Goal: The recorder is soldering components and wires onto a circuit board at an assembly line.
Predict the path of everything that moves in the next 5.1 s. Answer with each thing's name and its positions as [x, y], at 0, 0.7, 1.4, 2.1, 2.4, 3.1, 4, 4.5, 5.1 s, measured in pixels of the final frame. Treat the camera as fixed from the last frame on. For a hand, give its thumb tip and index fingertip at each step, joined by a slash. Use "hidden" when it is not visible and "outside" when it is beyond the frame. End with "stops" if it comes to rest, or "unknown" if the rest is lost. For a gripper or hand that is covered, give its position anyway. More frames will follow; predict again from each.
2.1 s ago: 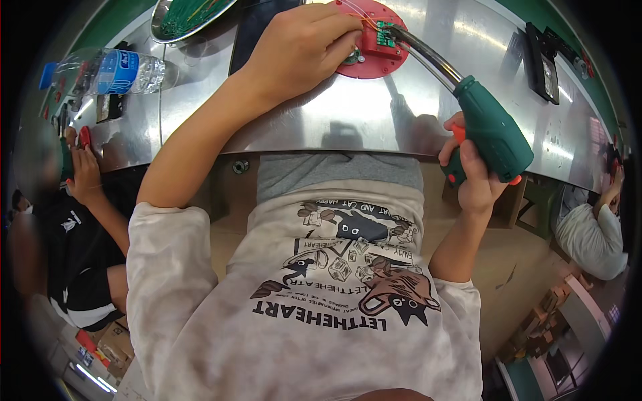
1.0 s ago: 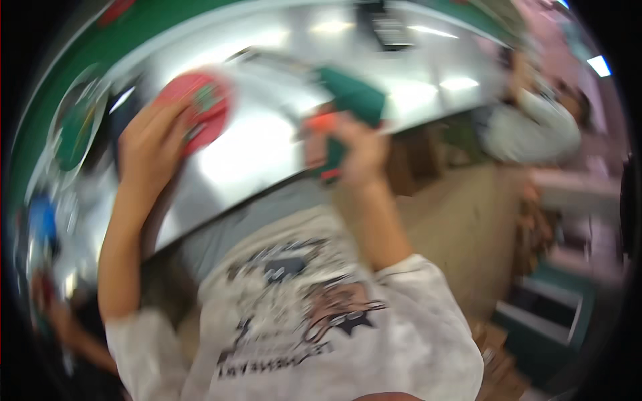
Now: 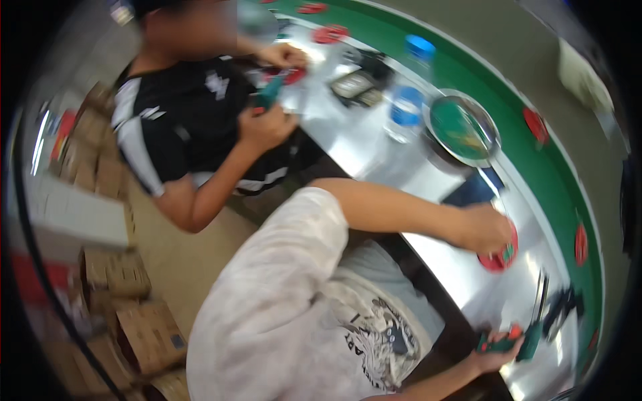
green soldering gun: [526, 339] [518, 346] [518, 319] [514, 312] [521, 316] [558, 341] [524, 354] [530, 351] [537, 351]
red disc with circuit board: [499, 246] [499, 246] [499, 246] [499, 246] [499, 246] [512, 238] [554, 211] [569, 199] [569, 199]
red disc with circuit board: hidden hidden hidden hidden hidden hidden [571, 188] [543, 233] [490, 243]
left hand: [494, 250]/[491, 245] [493, 255]/[506, 251] [501, 231]/[505, 230] [501, 234]/[506, 232] [502, 233]/[506, 231] [498, 236]/[510, 226] [575, 187]/[572, 169] [547, 226]/[558, 221] [505, 166]/[507, 163]
right hand: [524, 341]/[518, 326] [511, 343]/[509, 330] [505, 318]/[516, 303] [499, 314]/[507, 299] [511, 316]/[518, 301] [551, 339]/[552, 325] [521, 352]/[523, 336] [528, 347]/[529, 331] [534, 348]/[532, 335]

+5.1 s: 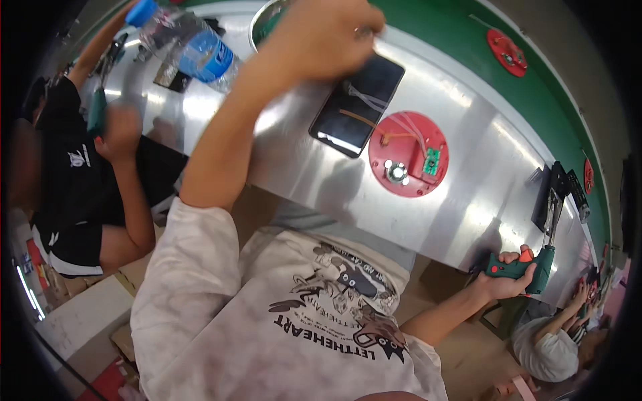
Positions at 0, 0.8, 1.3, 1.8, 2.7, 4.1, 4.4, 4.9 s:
green soldering gun: [540, 269] [541, 265] [524, 253] [488, 256] [501, 246] [502, 252] [517, 252] [526, 246]
thin green wire: hidden [339, 21] [385, 136] hidden hidden [419, 172] [417, 166] [415, 162]
left hand: [379, 43]/[383, 37] [343, 6]/[338, 5] [414, 134]/[413, 125] [412, 160]/[412, 154] [416, 153]/[416, 151] [413, 166]/[415, 164] [412, 157]/[414, 153] [418, 154]/[421, 152]
right hand: [534, 265]/[526, 248] [536, 260]/[528, 243] [512, 263]/[511, 235] [464, 268]/[475, 233] [479, 260]/[480, 234] [484, 269]/[483, 240] [504, 265]/[493, 242] [518, 262]/[502, 238]

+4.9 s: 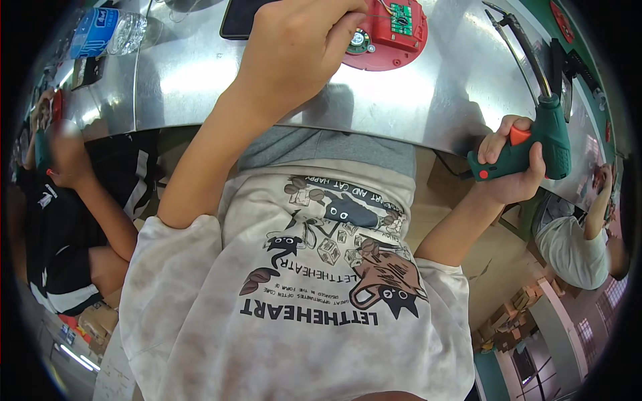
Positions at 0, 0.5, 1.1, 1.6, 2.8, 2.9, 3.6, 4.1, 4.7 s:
green soldering gun: [549, 135] [544, 141] [518, 141] [510, 140] [534, 144] [535, 144] [540, 155] [538, 151] [515, 150]
left hand: [375, 6]/[377, 1] [362, 32]/[366, 22] [363, 17]/[361, 11] [364, 24]/[362, 18] [362, 28]/[362, 18] [361, 27]/[362, 18] [362, 32]/[362, 23] [360, 32]/[362, 25] outside
right hand: [541, 156]/[518, 123] [535, 151]/[514, 124] [494, 156]/[500, 110] [483, 159]/[486, 115] [512, 161]/[504, 122] [515, 161]/[504, 122] [528, 162]/[511, 131] [524, 159]/[509, 129] [490, 159]/[496, 119]

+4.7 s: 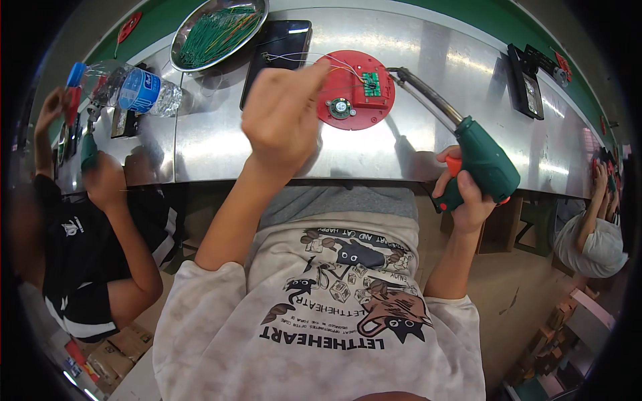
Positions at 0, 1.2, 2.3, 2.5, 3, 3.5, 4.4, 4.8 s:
green soldering gun: [483, 157] [479, 160] [497, 153] [505, 151] [520, 152] [556, 182] [550, 182] [567, 195]
red disc with circuit board: [352, 90] [352, 90] [352, 90] [352, 90] [356, 89] [396, 6] outside outside
red disc with circuit board: hidden hidden hidden hidden hidden hidden [452, 31] [390, 110]
left hand: [310, 78]/[318, 61] [352, 101]/[353, 92] [351, 99]/[353, 93] [349, 100]/[351, 93] [347, 99]/[353, 87] [389, 12]/outside [450, 4]/[433, 7] [361, 94]/[345, 99]
right hand: [463, 173]/[461, 138] [458, 178]/[458, 143] [474, 170]/[469, 135] [486, 168]/[484, 132] [508, 163]/[493, 144] [549, 183]/[538, 160] [541, 180]/[534, 160] [551, 180]/[548, 179]

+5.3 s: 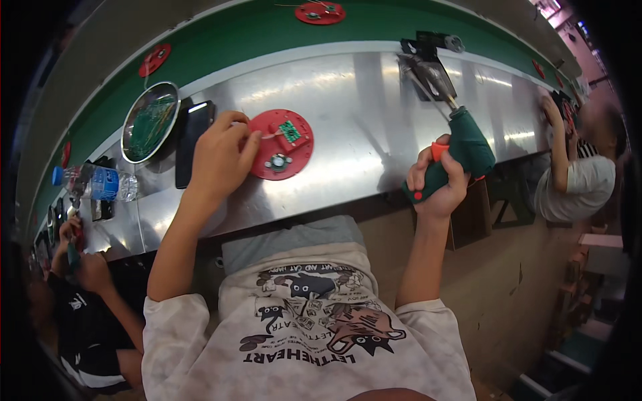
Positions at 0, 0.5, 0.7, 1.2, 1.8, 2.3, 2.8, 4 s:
green soldering gun: [467, 142] [417, 120] [415, 120] [415, 119] [422, 123] [421, 124] [399, 164] [399, 153]
thin green wire: hidden hidden hidden hidden hidden [164, 105] hidden [278, 138]
left hand: [256, 132]/[248, 135] [166, 110]/[161, 107] [168, 120]/[165, 117] [159, 111]/[156, 109] [165, 103]/[165, 102] [154, 99]/[155, 94] [276, 151]/[274, 149] [278, 151]/[274, 156]
right hand: [451, 151]/[441, 138] [420, 136]/[391, 135] [419, 137]/[390, 140] [420, 137]/[389, 137] [422, 137]/[395, 134] [421, 138]/[393, 133] [384, 185]/[373, 159] [389, 178]/[379, 157]

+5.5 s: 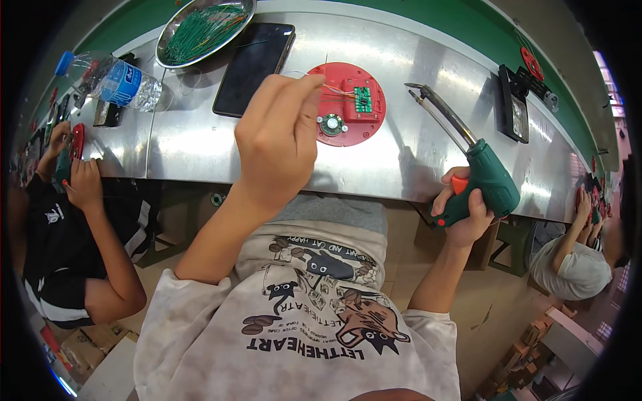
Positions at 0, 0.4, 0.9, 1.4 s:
green soldering gun: [491, 177] [462, 180] [460, 183] [482, 178]
left hand: [311, 93]/[317, 77] [340, 110]/[345, 103] [340, 112]/[343, 105] unknown
right hand: [480, 188]/[460, 166] [443, 198]/[440, 161] [440, 200]/[437, 168] [463, 193]/[457, 160]

